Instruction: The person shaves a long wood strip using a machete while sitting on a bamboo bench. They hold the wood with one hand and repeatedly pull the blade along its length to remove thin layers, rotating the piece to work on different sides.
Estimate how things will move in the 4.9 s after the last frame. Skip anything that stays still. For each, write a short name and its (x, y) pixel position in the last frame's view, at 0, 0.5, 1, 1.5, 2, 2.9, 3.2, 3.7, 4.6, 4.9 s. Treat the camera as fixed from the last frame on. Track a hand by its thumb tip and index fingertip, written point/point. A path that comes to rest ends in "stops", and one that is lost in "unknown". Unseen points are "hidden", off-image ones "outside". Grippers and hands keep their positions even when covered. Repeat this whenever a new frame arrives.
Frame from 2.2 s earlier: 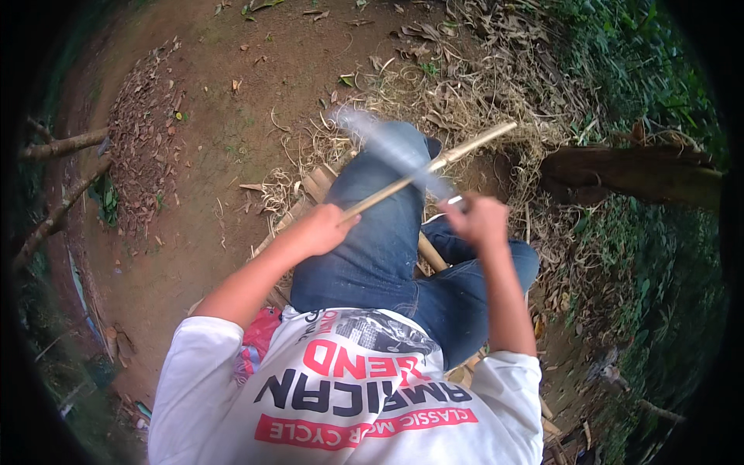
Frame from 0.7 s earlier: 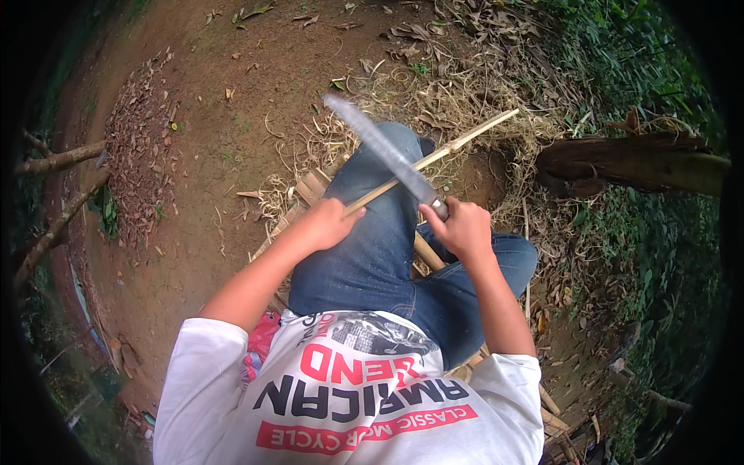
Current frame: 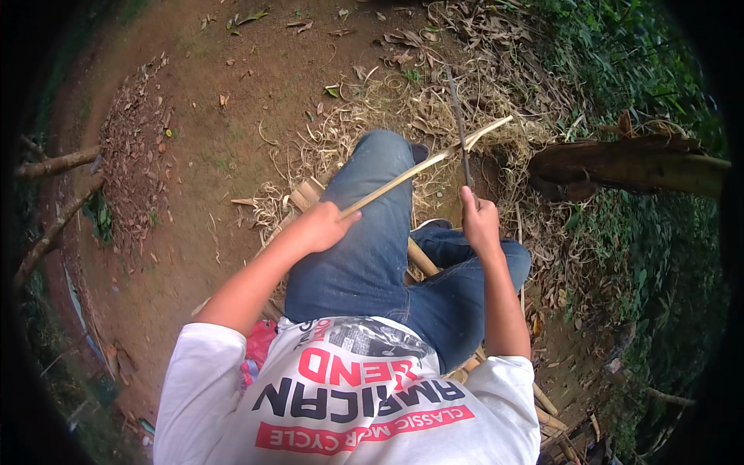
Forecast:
machete: (463, 139) (481, 145) (480, 150) (490, 148) (500, 132) (513, 206) (519, 216) (375, 203) (395, 178) (390, 168)
long bamboo strip: (365, 200) (366, 201) (360, 206) (366, 201) (367, 202) (374, 199) (368, 211) (351, 219) (355, 199) (366, 196)
left hand: (358, 215)/(330, 230) (360, 215)/(331, 230) (358, 217)/(331, 230) (353, 220)/(334, 231) (356, 219)/(335, 228) (341, 228)/(319, 230) (335, 239)/(310, 237) (330, 245)/(309, 240) (328, 226)/(304, 230) (333, 224)/(309, 225)
right hand: (461, 189)/(468, 220) (495, 189)/(514, 203) (494, 186)/(512, 202) (504, 188)/(525, 196) (502, 178)/(517, 197) (491, 243)/(477, 263) (483, 257)/(470, 274) (391, 255)/(407, 259) (418, 218)/(446, 224) (407, 220)/(434, 224)

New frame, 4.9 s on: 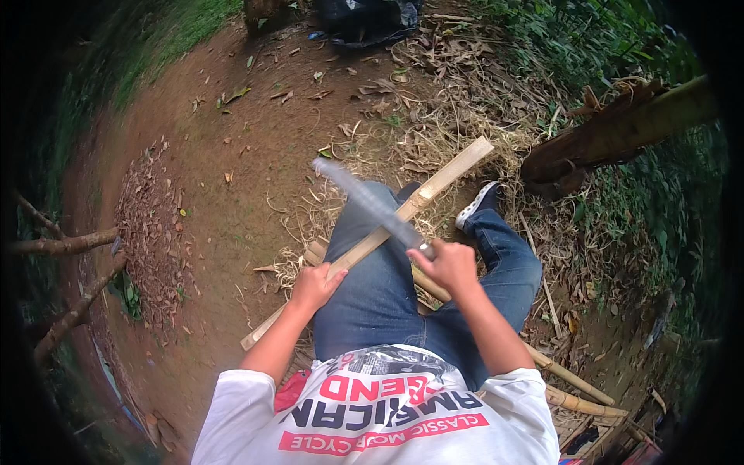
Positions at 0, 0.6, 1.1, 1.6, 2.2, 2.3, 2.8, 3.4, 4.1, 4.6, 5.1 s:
machete: (384, 214) (413, 204) (491, 204) (422, 202) (437, 205) (439, 205) (406, 211) (409, 208) (402, 215) (413, 199) (476, 183)
long bamboo strip: (370, 243) (376, 245) (360, 238) (358, 273) (354, 279) (354, 280) (359, 271) (356, 271) (361, 269) stops
left hand: (346, 273)/(325, 278) (344, 274)/(324, 278) (331, 280)/(328, 278) (323, 298)/(308, 313) (331, 300)/(318, 310) (330, 300)/(318, 310) (330, 298)/(318, 307) (329, 297)/(316, 307) (333, 295)/(318, 307) (338, 291)/(322, 305) (341, 288)/(320, 302)
right hand: (407, 256)/(434, 254) (438, 239)/(458, 245) (470, 254)/(475, 263) (431, 258)/(441, 264) (459, 245)/(482, 252) (462, 244)/(486, 252) (438, 249)/(463, 253) (447, 243)/(472, 246) (442, 246)/(468, 248) (440, 240)/(464, 246) (487, 227)/(508, 241)

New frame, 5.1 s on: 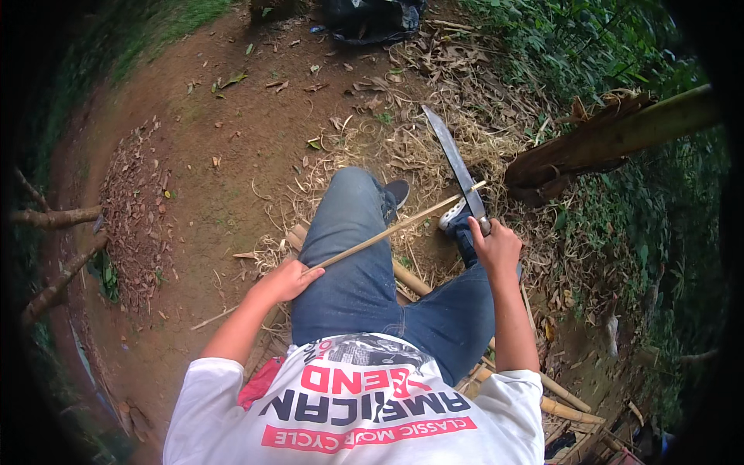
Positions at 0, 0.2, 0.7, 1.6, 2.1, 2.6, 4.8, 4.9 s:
machete: (463, 177) (432, 177) (475, 180) (510, 189) (479, 206) (412, 187) (462, 174) (462, 175)
long bamboo strip: (349, 252) (343, 252) (340, 257) (352, 245) (348, 240) (330, 246) (347, 243) (347, 243)
left hand: (322, 271)/(300, 284) (323, 270)/(302, 284) (328, 270)/(308, 284) (322, 270)/(306, 287) (321, 265)/(302, 286) (324, 257)/(298, 283) (324, 266)/(301, 268) (323, 266)/(301, 268)
right hand: (470, 220)/(491, 235) (444, 222)/(458, 240) (492, 220)/(514, 233) (501, 232)/(494, 259) (448, 251)/(449, 265) (449, 239)/(456, 235) (462, 231)/(469, 235) (461, 232)/(469, 235)

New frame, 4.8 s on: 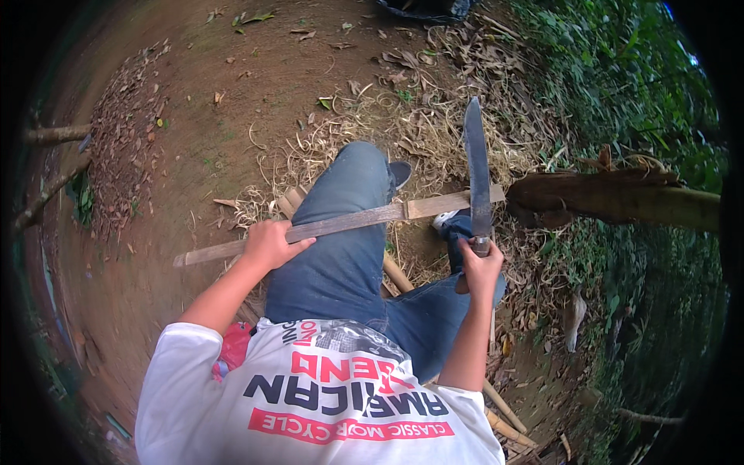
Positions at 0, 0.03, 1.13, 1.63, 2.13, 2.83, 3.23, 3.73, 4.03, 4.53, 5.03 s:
machete: (479, 184) (479, 185) (467, 173) (379, 209) (456, 197) (463, 175) (449, 178) (429, 184) (421, 186) (407, 192) (421, 179)
left hand: (313, 242)/(287, 238) (313, 242)/(287, 238) (319, 241)/(289, 233) (319, 240)/(289, 232) (299, 254)/(290, 242) (297, 254)/(292, 249) (317, 245)/(308, 241) (320, 246)/(310, 244) (322, 245)/(312, 241) stops
right hand: (462, 241)/(469, 246) (462, 242)/(468, 246) (450, 240)/(454, 234) (421, 257)/(424, 252) (446, 262)/(450, 255) (448, 241)/(455, 237) (453, 238)/(456, 230) (443, 245)/(444, 234) (440, 249)/(439, 235) (428, 249)/(429, 236) (420, 251)/(420, 238)

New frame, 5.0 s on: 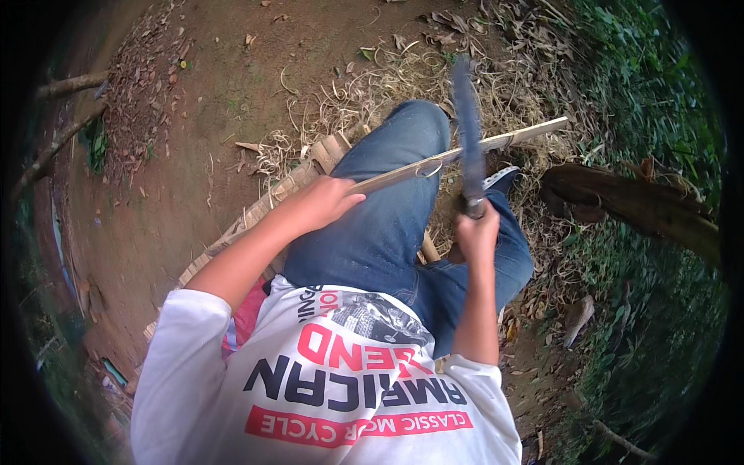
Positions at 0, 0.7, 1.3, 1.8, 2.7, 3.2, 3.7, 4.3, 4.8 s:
machete: (471, 145) (463, 128) (540, 162) (537, 160) (529, 157) (444, 170) (410, 177) (378, 190) (391, 185)
long bamboo strip: (389, 178) (393, 180) (429, 187) (426, 188) (442, 186) (438, 177) (438, 174) (435, 167) (438, 168)
left hand: (362, 199)/(350, 194) (367, 204)/(357, 197) (307, 226)/(305, 188) (180, 136)/(195, 154) (292, 234)/(283, 234) (295, 238)/(280, 240) (297, 239)/(283, 241) (313, 240)/(290, 248) (336, 225)/(312, 232)
right hand: (459, 221)/(461, 207) (434, 194)/(438, 192) (473, 183)/(487, 189) (474, 182)/(487, 185) (495, 223)/(498, 212) (456, 242)/(460, 226) (440, 243)/(442, 231) (421, 254)/(425, 232) (425, 254)/(428, 230)

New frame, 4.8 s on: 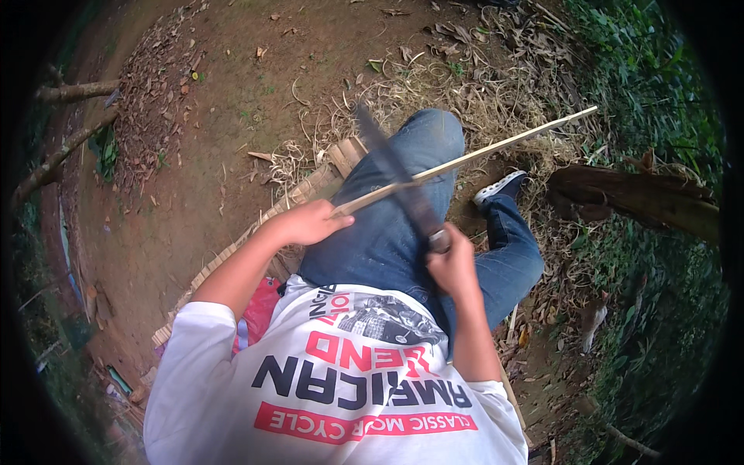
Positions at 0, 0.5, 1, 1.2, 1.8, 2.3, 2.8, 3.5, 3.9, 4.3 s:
machete: (403, 184) (413, 178) (369, 201) (371, 200) (472, 164) (456, 136) (450, 124) (507, 176) (567, 203) (571, 237)
long bamboo strip: (448, 165) (453, 164) (453, 163) (453, 162) (452, 155) (448, 143) (411, 132) (423, 168) (408, 162) (416, 163)
left hand: (351, 222)/(328, 231) (354, 221)/(327, 233) (353, 220)/(324, 233) (354, 221)/(327, 233) (356, 221)/(324, 235) (386, 253)/(372, 271) (433, 262)/(432, 275) (366, 121)/(387, 99) (342, 132)/(346, 122) (335, 183)/(320, 180)
right hand: (438, 249)/(440, 226) (429, 254)/(434, 229) (417, 266)/(419, 237) (418, 267)/(421, 241) (448, 248)/(451, 234) (414, 212)/(424, 203) (421, 215)/(430, 193) (484, 268)/(488, 242) (545, 258)/(553, 248) (535, 280)/(542, 286)

